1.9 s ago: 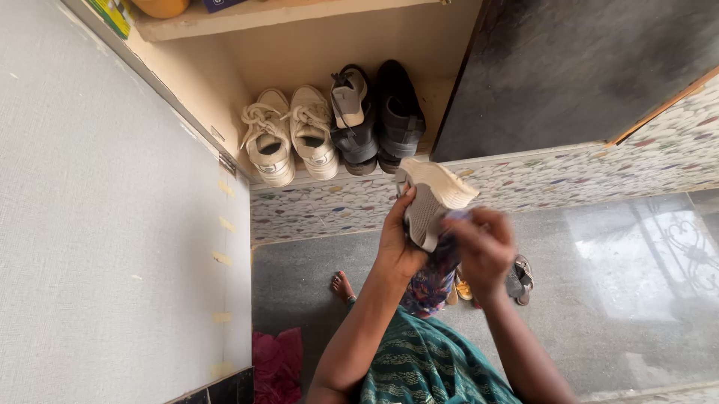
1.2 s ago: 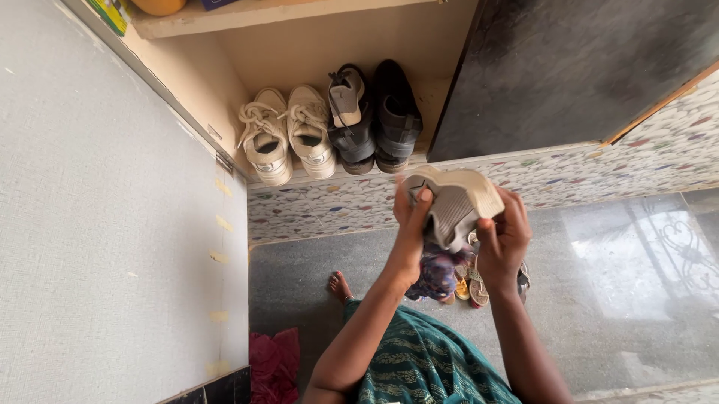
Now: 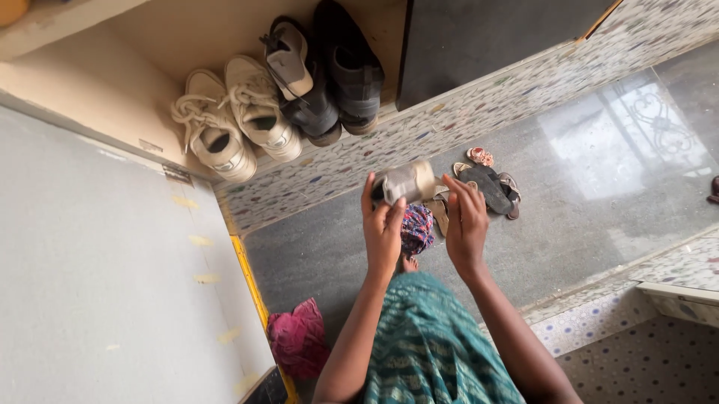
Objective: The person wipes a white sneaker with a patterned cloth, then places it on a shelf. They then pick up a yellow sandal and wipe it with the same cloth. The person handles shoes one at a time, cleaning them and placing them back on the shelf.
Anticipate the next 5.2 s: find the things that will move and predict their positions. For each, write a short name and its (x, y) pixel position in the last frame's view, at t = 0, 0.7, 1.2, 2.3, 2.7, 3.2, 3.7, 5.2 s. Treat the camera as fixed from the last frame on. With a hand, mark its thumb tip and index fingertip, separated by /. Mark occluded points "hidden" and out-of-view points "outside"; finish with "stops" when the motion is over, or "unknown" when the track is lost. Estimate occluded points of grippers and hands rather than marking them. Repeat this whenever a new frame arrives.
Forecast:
gray sneaker with white sole: (404, 184) (393, 202) (391, 196) (397, 203) (408, 201) (425, 186) (442, 171) (430, 146)
purple patterned cloth: (417, 228) (417, 228) (417, 228) (416, 209) (446, 224) (455, 217) (424, 209) (462, 210)
left hand: (400, 201)/(404, 198) (394, 207)/(389, 203) (396, 201)/(390, 198) (396, 210)/(388, 209) (399, 199)/(400, 198) (433, 190)/(433, 184) (395, 189)/(428, 180) (408, 170)/(420, 153)
right hand: (452, 193)/(448, 176) (437, 216)/(450, 199) (412, 216)/(417, 201) (431, 215)/(433, 207) (466, 199)/(464, 200) (454, 193)/(448, 183) (419, 217)/(419, 197) (471, 160)/(455, 147)

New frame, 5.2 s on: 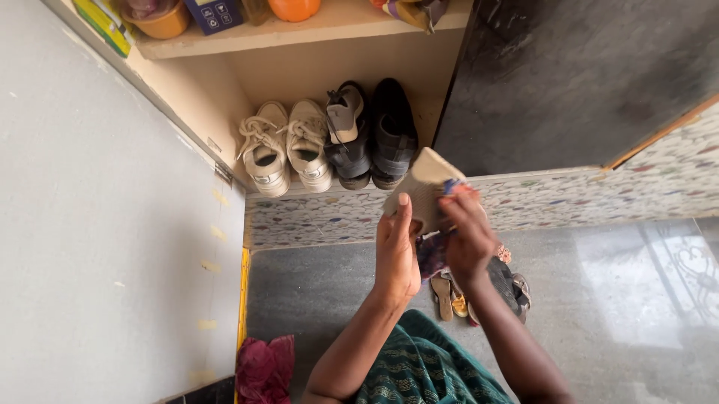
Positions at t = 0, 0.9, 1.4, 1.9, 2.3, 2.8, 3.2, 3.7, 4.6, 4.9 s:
gray sneaker with white sole: (426, 189) (426, 195) (409, 202) (391, 201) (393, 206) (383, 254) (394, 239) (396, 219) (399, 216) (405, 216)
purple patterned cloth: (436, 247) (418, 258) (424, 247) (381, 269) (364, 283) (417, 279) (404, 300) (399, 278) (433, 261) (415, 244)
left hand: (401, 200)/(418, 194) (370, 190)/(392, 189) (377, 200)/(397, 189) (381, 195)/(371, 219) (374, 230)/(369, 234) (361, 295)/(352, 270) (355, 256)/(354, 252) (402, 253)/(377, 255) (411, 196)/(396, 203) (413, 206)/(414, 215)
right hand: (460, 214)/(448, 197) (475, 230)/(483, 213) (474, 223)/(479, 206) (403, 245)/(394, 234) (395, 261)/(385, 241) (434, 226)/(430, 205) (413, 258)/(406, 244) (419, 249)/(418, 228) (489, 252)/(503, 230) (417, 229)/(432, 206)

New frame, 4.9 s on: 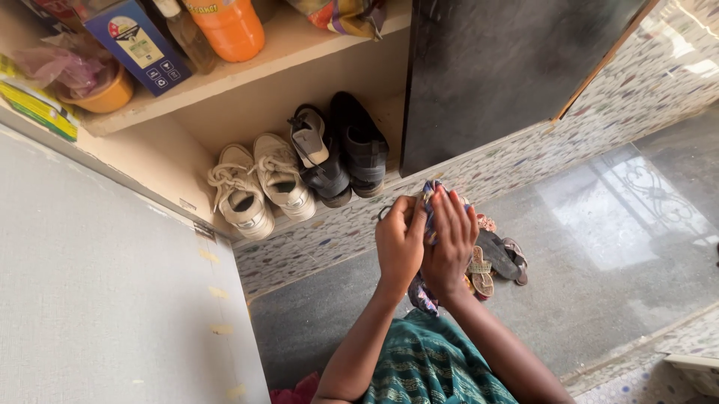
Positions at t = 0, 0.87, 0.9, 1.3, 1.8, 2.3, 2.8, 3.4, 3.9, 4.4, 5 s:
gray sneaker with white sole: (418, 213) (434, 186) (436, 187) (442, 189) (435, 196) (425, 216) (414, 225) (413, 222) (403, 217) (396, 216) (393, 191)
purple patterned cloth: (430, 236) (436, 212) (439, 209) (442, 235) (457, 235) (391, 295) (428, 281) (416, 239) (424, 244) (416, 268) (407, 239)
left hand: (423, 201)/(425, 209) (415, 199)/(420, 189) (419, 200)/(424, 190) (415, 203)/(431, 191) (433, 204)/(439, 188) (472, 236)/(474, 218) (400, 188)/(404, 169) (385, 189)/(413, 187) (374, 181)/(391, 166) (364, 178)/(385, 161) (374, 182)/(375, 158)
right hand: (430, 221)/(438, 196) (436, 228)/(437, 199) (423, 227)/(428, 199) (452, 233)/(459, 202) (457, 225)/(466, 194) (477, 224)/(448, 219) (440, 224)/(437, 205) (419, 260)/(397, 250) (435, 258)/(423, 228) (427, 262)/(415, 244) (396, 246)/(393, 214)

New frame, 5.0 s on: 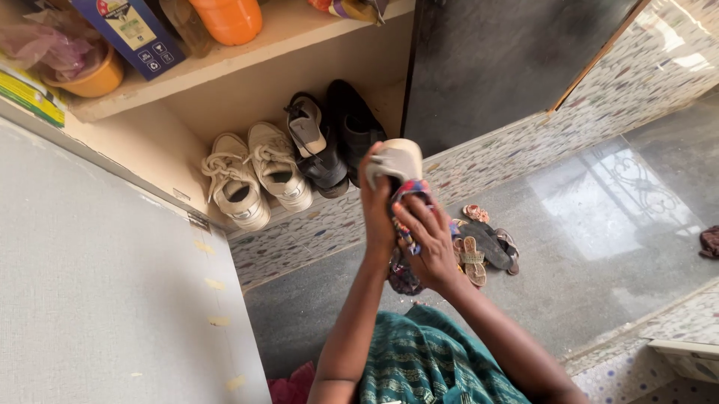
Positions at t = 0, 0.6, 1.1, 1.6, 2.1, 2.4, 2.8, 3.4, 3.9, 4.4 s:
gray sneaker with white sole: (398, 182) (389, 198) (402, 194) (461, 209) (443, 196) (448, 181) (453, 188) (454, 203) (455, 219) (464, 215)
purple patterned cloth: (411, 230) (448, 245) (437, 250) (454, 255) (493, 213) (462, 219) (446, 219) (463, 229) (484, 256) (470, 254)
left hand: (380, 172)/(379, 148) (352, 173)/(351, 150) (367, 187)/(354, 173) (450, 249)/(435, 178) (425, 203)/(415, 186) (404, 201)/(401, 186) (424, 209)/(411, 188) (453, 233)/(432, 185) (451, 249)/(452, 221) (450, 247)/(452, 219)
right hand: (401, 237)/(398, 205) (485, 235)/(469, 209) (447, 242)/(447, 230) (525, 187)/(513, 185) (476, 201)/(482, 176) (432, 219)/(430, 197) (433, 231)/(428, 205) (457, 230)/(463, 201) (486, 233)/(463, 219) (522, 187)/(500, 170)

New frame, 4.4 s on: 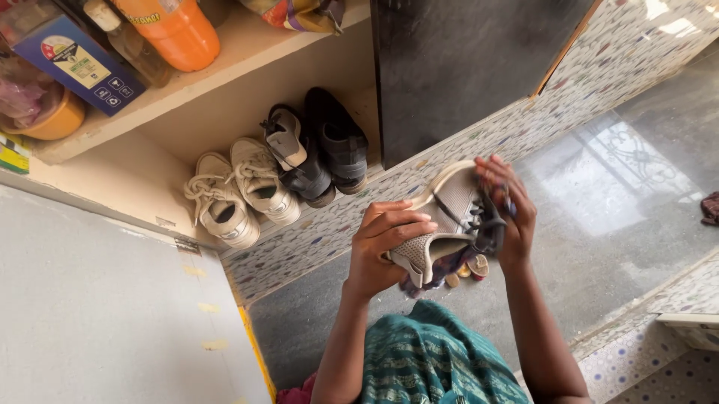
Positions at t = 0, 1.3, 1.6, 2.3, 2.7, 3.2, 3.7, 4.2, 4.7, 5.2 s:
gray sneaker with white sole: (444, 222) (436, 185) (432, 190) (428, 193) (429, 194) (434, 225) (434, 228) (437, 217) (452, 238) (413, 214)
purple patterned cloth: (455, 260) (453, 248) (446, 251) (439, 235) (452, 224) (462, 235) (464, 240) (460, 251) (477, 262) (455, 245)
left hand: (434, 256)/(431, 228) (398, 210)/(396, 197) (396, 209)/(394, 194) (405, 216)/(391, 200) (416, 223)/(399, 195) (431, 263)/(422, 227) (432, 266)/(416, 241) (416, 249)/(397, 204) (427, 240)/(413, 259) (377, 208)/(378, 238)
right hand: (500, 189)/(478, 173) (417, 234)/(411, 221) (499, 188)/(495, 172) (433, 233)/(429, 216) (443, 222)/(440, 206) (487, 198)/(467, 185) (483, 213)/(464, 191) (502, 190)/(486, 183) (508, 182)/(495, 185) (437, 216)/(432, 194)

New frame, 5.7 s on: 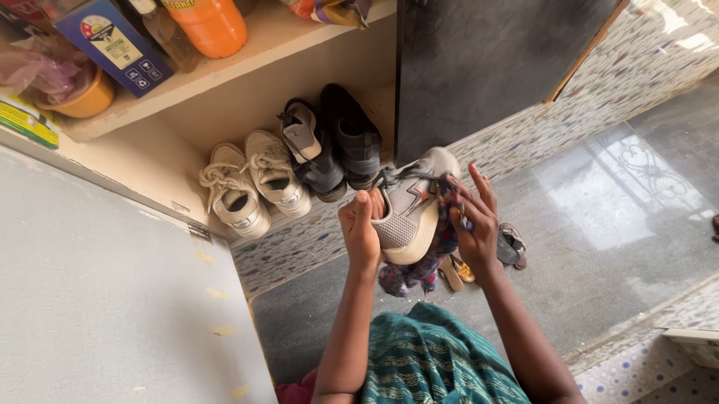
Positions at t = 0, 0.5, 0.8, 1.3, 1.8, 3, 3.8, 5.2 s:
gray sneaker with white sole: (415, 208) (408, 199) (424, 213) (414, 209) (414, 197) (424, 217) (423, 224) (433, 215)
purple patterned cloth: (433, 252) (414, 245) (415, 263) (439, 214) (462, 227) (444, 226) (471, 235) (446, 270)
left hand: (361, 196)/(366, 225) (350, 183)/(372, 214) (432, 201)/(415, 203) (409, 181)/(407, 199) (412, 185)/(403, 200) (422, 189)/(417, 209) (383, 212)/(379, 227) (383, 235)/(390, 199)
right hand: (444, 209)/(441, 193) (411, 263)/(402, 240) (463, 203)/(447, 194) (419, 231)/(417, 208) (508, 218)/(502, 194) (456, 246)/(431, 223) (526, 196)/(507, 199) (494, 216)/(483, 210)

